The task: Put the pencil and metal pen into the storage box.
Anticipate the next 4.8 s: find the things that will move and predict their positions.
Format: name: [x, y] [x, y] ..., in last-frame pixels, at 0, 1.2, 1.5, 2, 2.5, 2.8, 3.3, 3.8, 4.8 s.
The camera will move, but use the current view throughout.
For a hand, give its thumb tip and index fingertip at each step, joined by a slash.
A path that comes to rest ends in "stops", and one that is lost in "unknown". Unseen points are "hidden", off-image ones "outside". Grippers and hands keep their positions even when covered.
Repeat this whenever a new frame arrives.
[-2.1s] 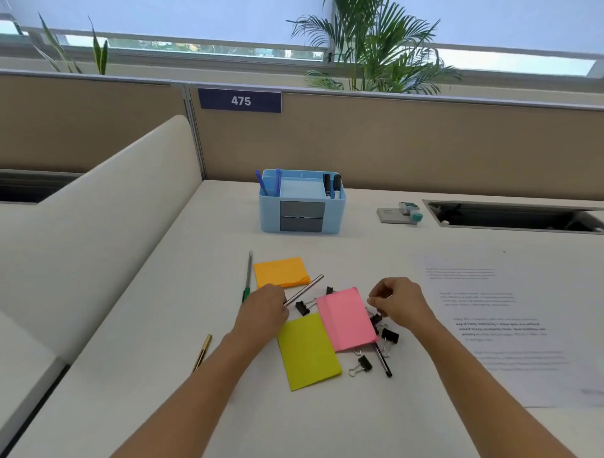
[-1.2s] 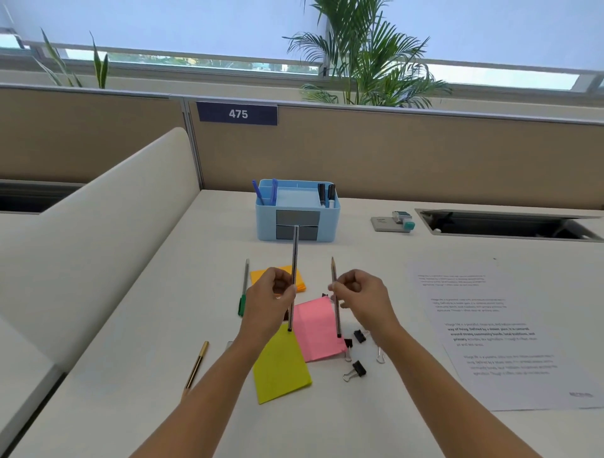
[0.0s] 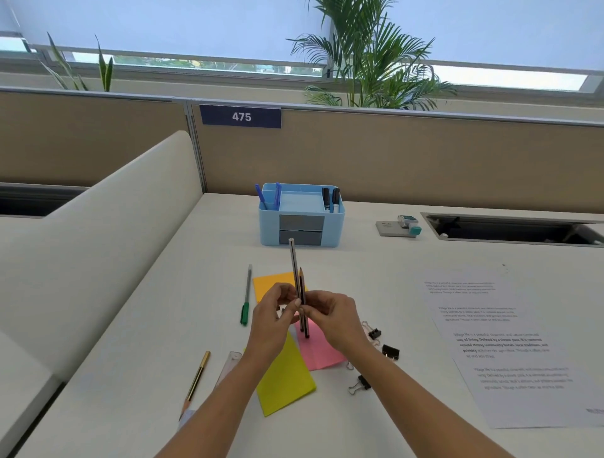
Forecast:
silver metal pen: [297, 283] [275, 131] [276, 150] [263, 165] [224, 201] [224, 201] [224, 201] [225, 206] [257, 158]
black striped pencil: [304, 302] [276, 144] [279, 161] [271, 173] hidden hidden hidden hidden hidden
left hand: [297, 299]/[301, 294] [276, 228]/[266, 200] [279, 255]/[269, 220] [280, 255]/[268, 217] [279, 253]/[268, 215] [280, 254]/[269, 216] [233, 214]/[235, 200] [244, 217]/[242, 217] [261, 175]/[264, 176]
right hand: [303, 307]/[297, 295] [273, 152]/[275, 149] [278, 168]/[280, 165] [270, 181]/[272, 179] [272, 188]/[271, 185] [271, 189]/[270, 187] [281, 190]/[274, 191] [284, 190]/[274, 191] [267, 154]/[260, 163]

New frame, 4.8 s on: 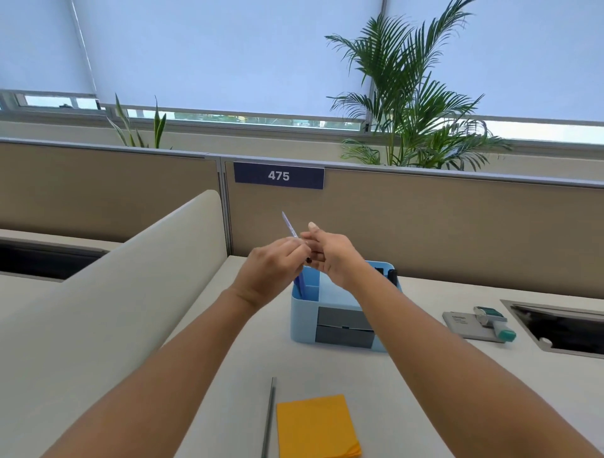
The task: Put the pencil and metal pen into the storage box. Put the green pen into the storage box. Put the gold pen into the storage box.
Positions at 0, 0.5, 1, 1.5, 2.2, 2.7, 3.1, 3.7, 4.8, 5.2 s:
silver metal pen: [295, 237] [325, 224] [309, 259] [294, 255] stops
green-capped pen: [268, 427] [268, 427] [268, 427] [268, 427] [265, 439] outside outside [239, 413] [299, 289] [299, 289]
left hand: [298, 255]/[302, 257] [293, 278]/[277, 260] [295, 285]/[288, 276] [289, 286]/[290, 284] [265, 457]/[272, 438] outside outside outside/[192, 422] [189, 456]/[194, 418] outside/[173, 433]
right hand: [307, 226]/[298, 237] [316, 237]/[321, 227] [312, 268]/[313, 258] [318, 272]/[314, 265] outside outside outside [244, 415]/[241, 405] [278, 352]/[272, 347] outside

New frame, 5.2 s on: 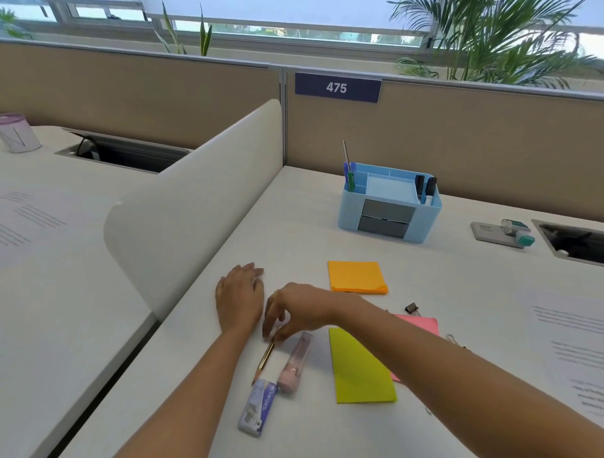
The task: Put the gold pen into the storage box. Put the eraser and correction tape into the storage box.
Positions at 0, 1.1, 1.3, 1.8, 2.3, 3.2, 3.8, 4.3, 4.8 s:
gold and black pencil: [266, 356] [383, 171] [377, 155] hidden hidden hidden hidden hidden hidden
white and purple eraser box: [258, 407] [258, 407] [258, 407] [258, 407] [258, 407] [258, 407] [278, 370] [348, 263] [366, 155]
pink translucent correction tape: [295, 363] [295, 363] [295, 363] [295, 363] [295, 363] [295, 363] [317, 341] [384, 258] [402, 163]
left hand: [254, 277]/[259, 267] [311, 258]/[306, 246] [310, 267]/[306, 258] [309, 264]/[305, 258] [313, 257]/[310, 241] [271, 344]/[270, 334] [290, 373]/[283, 347] [346, 262]/[354, 245] [364, 152]/[365, 139]
right hand: [274, 337]/[262, 331] [377, 178]/[399, 138] [375, 164]/[383, 130] [370, 178]/[358, 162] [379, 218]/[373, 209] [336, 348]/[311, 324] [320, 356]/[313, 333] [381, 252]/[388, 225] [401, 155]/[409, 143]

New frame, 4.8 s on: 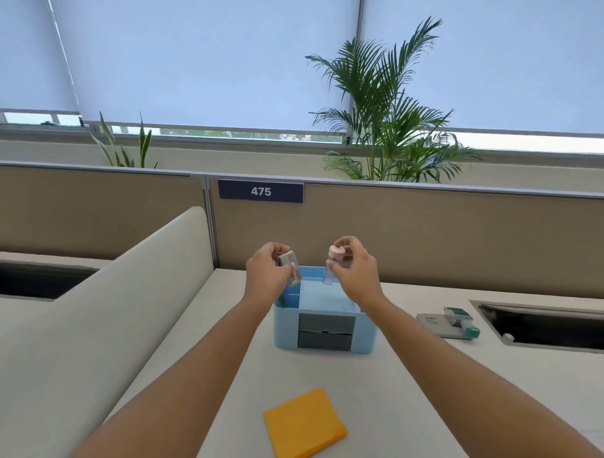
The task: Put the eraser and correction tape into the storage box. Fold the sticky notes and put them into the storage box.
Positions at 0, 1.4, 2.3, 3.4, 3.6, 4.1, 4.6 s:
left hand: [288, 263]/[287, 249] [285, 252]/[289, 249] [313, 361]/[313, 333] outside outside outside outside
right hand: [328, 261]/[334, 248] [318, 265]/[320, 269] [328, 341]/[321, 338] outside outside outside outside

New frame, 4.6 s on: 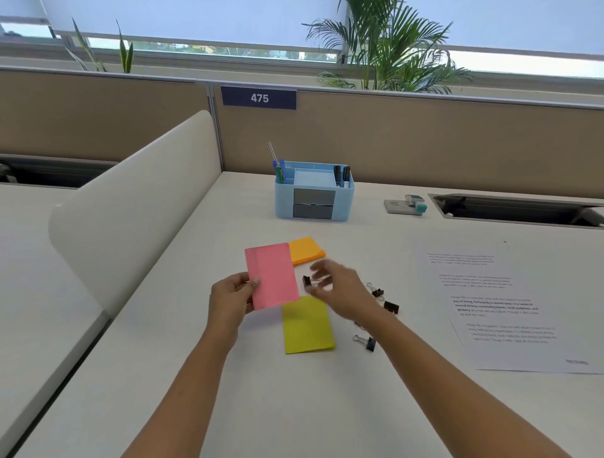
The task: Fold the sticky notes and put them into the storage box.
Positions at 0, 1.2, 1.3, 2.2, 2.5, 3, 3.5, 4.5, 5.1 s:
pink sticky note pad: [272, 276] [268, 294] [277, 298] [294, 316] [281, 321] [258, 323] [260, 323] [295, 321] [288, 291]
yellow-green sticky note pad: [308, 325] [317, 265] [300, 264] [284, 289] [275, 292] [245, 290] [247, 289] [262, 317] hidden
orange sticky note pad: [304, 250] [304, 250] [304, 250] [304, 250] [304, 250] [294, 253] [298, 253] [279, 291] [278, 286]
left hand: [257, 279]/[260, 272] [249, 290]/[254, 287] [256, 291]/[264, 289] [265, 289]/[277, 284] [255, 294]/[264, 290] [226, 294]/[234, 287] [228, 294]/[236, 286] [257, 295]/[268, 290] [256, 284]/[263, 276]
right hand: [305, 286]/[310, 265] [323, 268]/[318, 262] [314, 277]/[307, 273] [303, 310]/[291, 304] [303, 304]/[286, 298] [307, 262]/[297, 242] [314, 256]/[301, 251] [291, 277]/[294, 277] [288, 278]/[292, 265]

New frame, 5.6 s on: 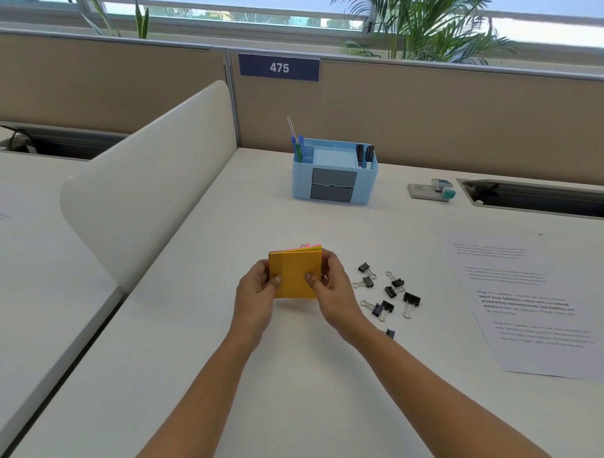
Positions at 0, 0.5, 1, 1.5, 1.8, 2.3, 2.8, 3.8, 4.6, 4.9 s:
pink sticky note pad: [297, 248] [306, 252] hidden hidden hidden hidden hidden [354, 137] stops
orange sticky note pad: [295, 274] [297, 276] [300, 255] [358, 149] [366, 111] [357, 117] [354, 135] [352, 141] stops
left hand: [278, 271]/[283, 261] [278, 274]/[287, 269] [283, 249]/[279, 239] [325, 161]/[322, 155] [350, 158]/[340, 142] [347, 166]/[332, 152] [347, 166]/[333, 152] [347, 166]/[334, 152] [320, 199]/[317, 170] [313, 179]/[314, 152]
right hand: [305, 271]/[309, 251] [306, 276]/[310, 270] [320, 238]/[316, 224] [378, 143]/[377, 132] [385, 106]/[385, 97] [373, 111]/[374, 104] [370, 129]/[368, 129] [370, 139]/[371, 140] [345, 176]/[343, 176] [329, 193]/[329, 186]

